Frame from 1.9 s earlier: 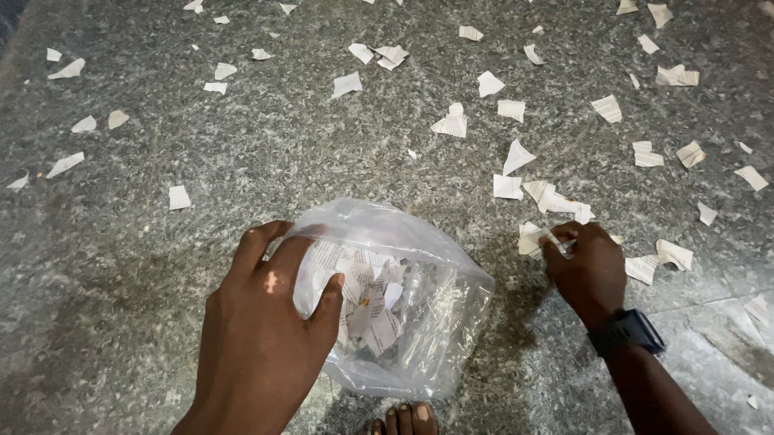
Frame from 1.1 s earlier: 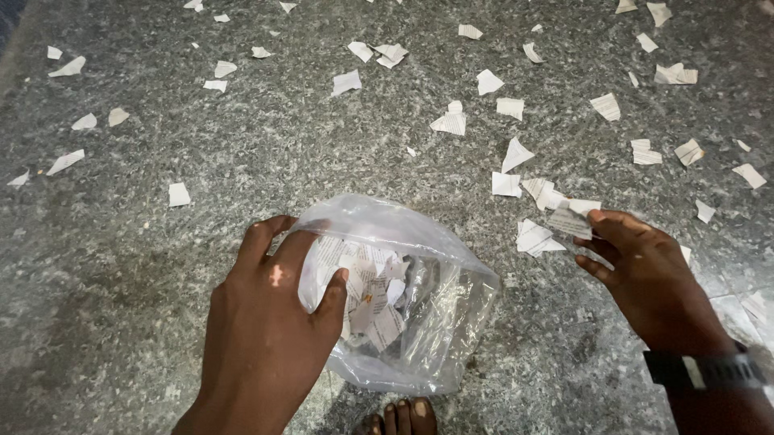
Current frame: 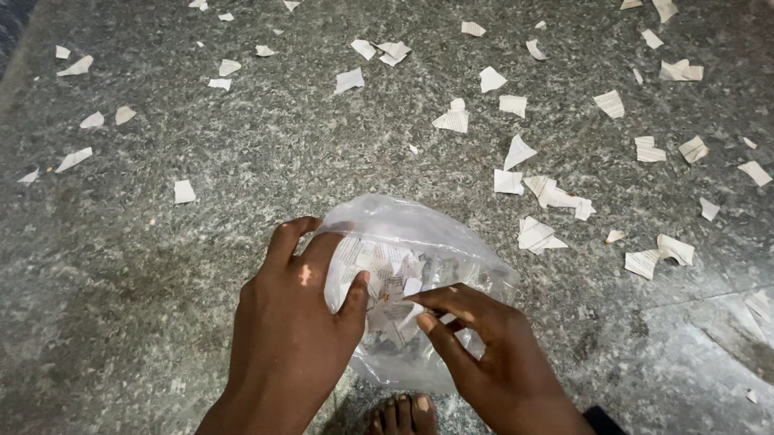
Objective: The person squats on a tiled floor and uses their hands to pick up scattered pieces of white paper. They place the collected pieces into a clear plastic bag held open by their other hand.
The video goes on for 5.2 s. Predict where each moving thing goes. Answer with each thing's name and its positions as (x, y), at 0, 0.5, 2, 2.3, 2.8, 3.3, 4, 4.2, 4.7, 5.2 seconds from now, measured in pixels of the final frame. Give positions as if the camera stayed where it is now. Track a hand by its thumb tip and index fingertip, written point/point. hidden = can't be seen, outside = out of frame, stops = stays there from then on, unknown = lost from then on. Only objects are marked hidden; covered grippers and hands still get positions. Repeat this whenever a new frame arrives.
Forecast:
printed paper scrap: (397, 312) (438, 290) hidden (536, 240) hidden hidden hidden hidden hidden hidden
left hand: (361, 278)/(339, 226) (356, 279)/(333, 226) (348, 276)/(326, 222) (345, 272)/(322, 219) (351, 279)/(325, 223) (353, 279)/(322, 225) (345, 274)/(321, 218) (351, 275)/(322, 216) (346, 275)/(322, 218) (342, 275)/(322, 217)
right hand: (421, 327)/(414, 314) (468, 316)/(453, 300) (511, 282)/(490, 257) (538, 256)/(548, 232) (436, 311)/(442, 282) (449, 306)/(465, 268) (540, 261)/(560, 226) (541, 262)/(559, 227) (550, 255)/(559, 224) (564, 238)/(575, 214)

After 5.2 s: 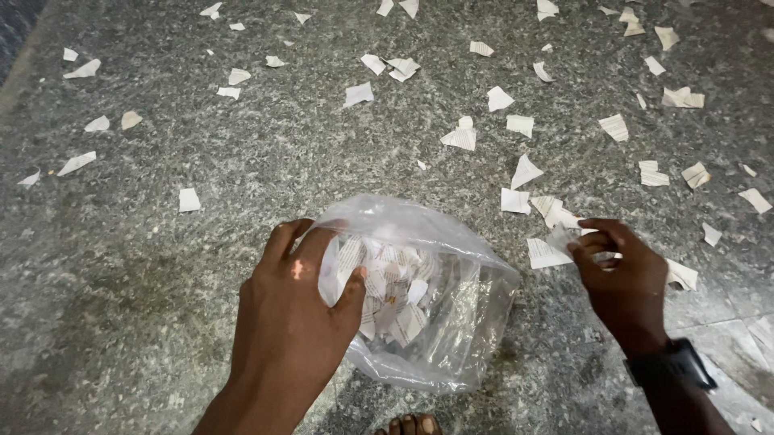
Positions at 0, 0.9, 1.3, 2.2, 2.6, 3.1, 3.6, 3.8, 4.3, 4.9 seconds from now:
clear plastic bag: (414, 294) (412, 290) (418, 293) (423, 292) (420, 290) (414, 286) (429, 292) (431, 288) (440, 288) (443, 292)
triangular paper scrap: (545, 254) (545, 254) (545, 254) (562, 247) (585, 232) (429, 284) hidden hidden hidden hidden
squarish paper scrap: (657, 281) (657, 281) (657, 281) (657, 281) (657, 281) (657, 281) (657, 281) (657, 281) (640, 273) (649, 277)
left hand: (356, 278)/(336, 221) (365, 275)/(339, 218) (357, 274)/(336, 220) (361, 274)/(341, 221) (367, 272)/(344, 216) (371, 276)/(351, 220) (380, 272)/(361, 220) (384, 268)/(367, 216) (395, 271)/(375, 214) (398, 275)/(373, 216)
right hand: (572, 245)/(583, 222) (443, 302)/(453, 273) (571, 247)/(590, 230) (558, 261)/(571, 236) (564, 255)/(590, 226) (428, 309)/(432, 269) (551, 297)/(573, 278) (621, 281)/(647, 256) (616, 283)/(647, 264) (637, 283)/(651, 265)

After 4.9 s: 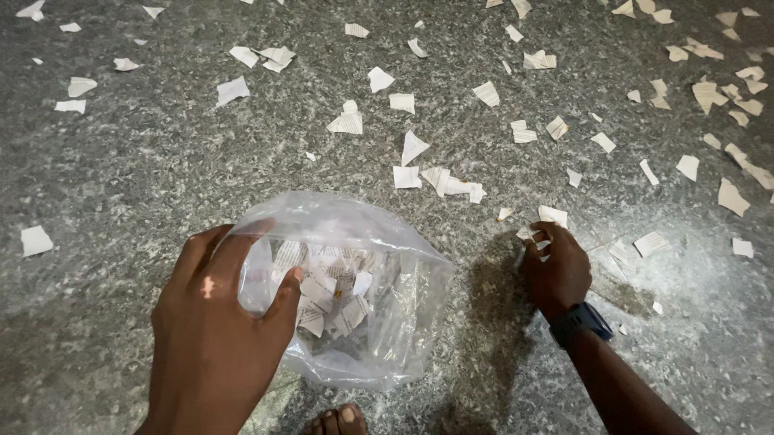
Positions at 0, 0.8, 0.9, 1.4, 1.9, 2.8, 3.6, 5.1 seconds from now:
clear plastic bag: (343, 290) (354, 265) (354, 271) (351, 271) (344, 272) (347, 275) (339, 277) (323, 249)
squarish paper scrap: (531, 237) (404, 264) (371, 276) hidden hidden hidden hidden hidden
curled paper scrap: (553, 215) (553, 215) (553, 215) (553, 215) (553, 215) (553, 215) (553, 215) (525, 237)
left hand: (293, 282)/(258, 227) (298, 256)/(267, 208) (301, 258)/(267, 210) (292, 261)/(257, 210) (287, 263)/(253, 211) (292, 268)/(258, 217) (287, 268)/(253, 217) (286, 222)/(264, 167)
right hand: (527, 243)/(535, 226) (418, 276)/(426, 255) (388, 294)/(393, 261) (472, 247)/(491, 212) (502, 233)/(525, 202) (510, 210)/(531, 178) (390, 258)/(397, 235) (539, 249)/(539, 237)

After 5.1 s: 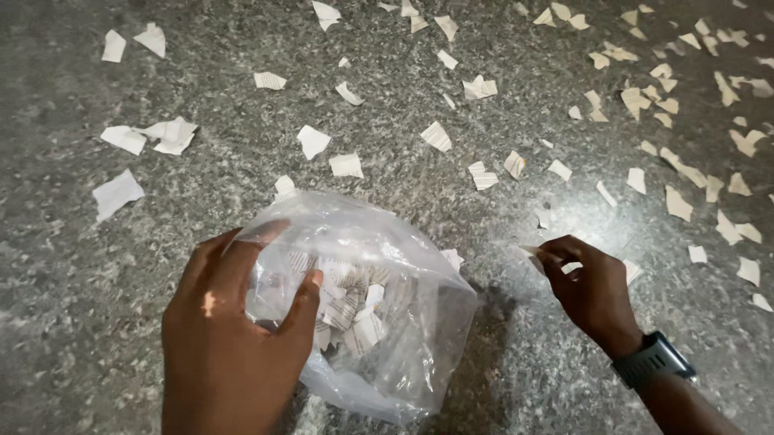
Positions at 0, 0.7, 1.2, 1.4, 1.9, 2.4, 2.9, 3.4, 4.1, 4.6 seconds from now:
clear plastic bag: (360, 304) (350, 294) (355, 274) (344, 257) (286, 254) (260, 256) (271, 262) (270, 261) (260, 260) (233, 276)
curled paper scrap: (533, 253) (372, 295) hidden hidden hidden hidden hidden hidden hidden hidden
small white paper scrap: (452, 259) (452, 259) (452, 259) (452, 259) (452, 259) (440, 245) (462, 244) (418, 274) hidden hidden
left hand: (314, 281)/(280, 222) (302, 293)/(270, 244) (309, 270)/(283, 224) (298, 255)/(272, 212) (224, 254)/(201, 206) (213, 272)/(189, 215) (232, 269)/(202, 231) (229, 271)/(197, 230) (221, 273)/(186, 231) (181, 299)/(141, 248)
right hand: (544, 261)/(542, 249) (403, 317)/(403, 304) (439, 182)/(437, 191) (474, 187)/(469, 197) (436, 263)/(446, 234) (436, 256)/(442, 229) (450, 249)/(461, 223) (407, 271)/(411, 259) (335, 271)/(348, 239) (397, 245)/(416, 226)

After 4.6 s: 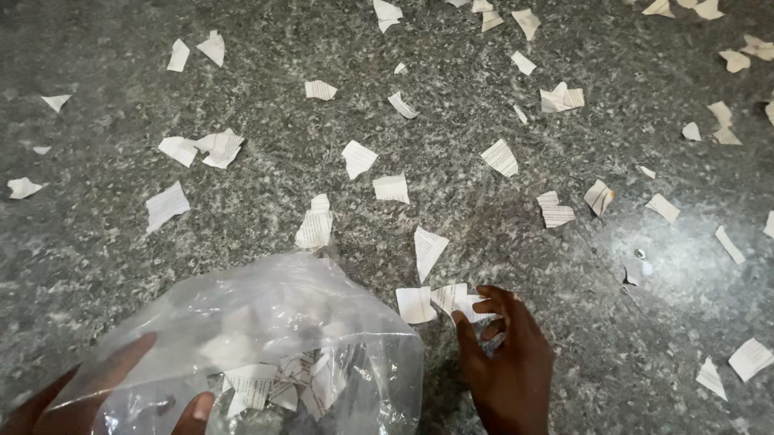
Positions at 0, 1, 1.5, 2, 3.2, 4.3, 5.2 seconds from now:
clear plastic bag: (256, 353) (260, 359) (267, 360) (266, 363) (255, 366) (258, 367) (261, 370)
pointed printed paper scrap: (450, 297) (466, 349) (303, 412) hidden hidden hidden hidden
orange-stained paper scrap: (475, 308) (475, 308) (475, 308) (475, 308) (496, 296) (503, 291) (500, 275)
left hand: (196, 394)/(147, 334) (200, 397)/(146, 346) (188, 381)/(157, 338) (195, 385)/(153, 344) (200, 390)/(159, 343) (207, 387)/(162, 344) (208, 394)/(167, 342)
right hand: (455, 317)/(481, 288) (473, 366)/(477, 354) (385, 371)/(398, 343) (485, 317)/(494, 295) (500, 290)/(512, 266) (521, 282)/(523, 279) (510, 291)/(512, 265)

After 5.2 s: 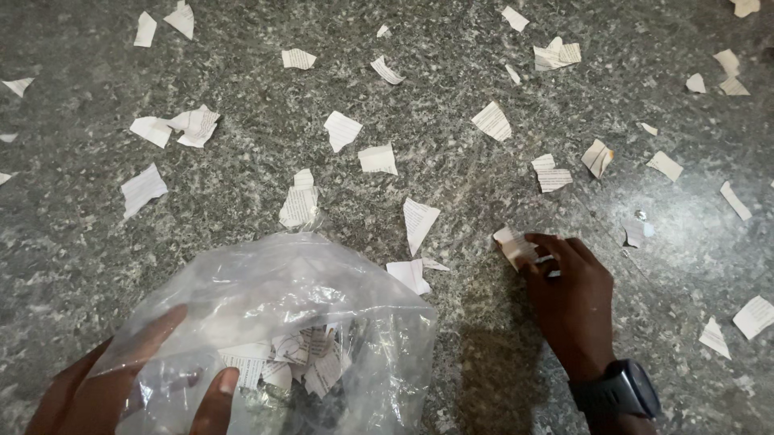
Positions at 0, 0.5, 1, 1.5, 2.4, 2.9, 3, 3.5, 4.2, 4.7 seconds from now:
clear plastic bag: (272, 342) (272, 342) (278, 343) (280, 348) (358, 232) (391, 251) (388, 247) (388, 251) (382, 248) (382, 248)
orange-stained paper scrap: (515, 247) (511, 249) (516, 259) (501, 255) (517, 251) (506, 250) (507, 245) (502, 250) (506, 254) (540, 211)
left hand: (220, 365)/(176, 315) (223, 365)/(178, 313) (233, 368)/(191, 315) (234, 368)/(197, 323) (316, 237)/(270, 175) (342, 238)/(304, 184) (337, 242)/(298, 181) (333, 243)/(297, 183) (332, 247)/(293, 180) (328, 248)/(288, 174)
right hand: (524, 264)/(526, 237) (520, 266)/(522, 239) (510, 271)/(515, 266) (508, 266)/(510, 245) (510, 266)/(513, 254) (517, 262)/(516, 247) (518, 261)/(518, 247) (518, 264)/(520, 248) (536, 261)/(542, 241) (514, 269)/(520, 238)

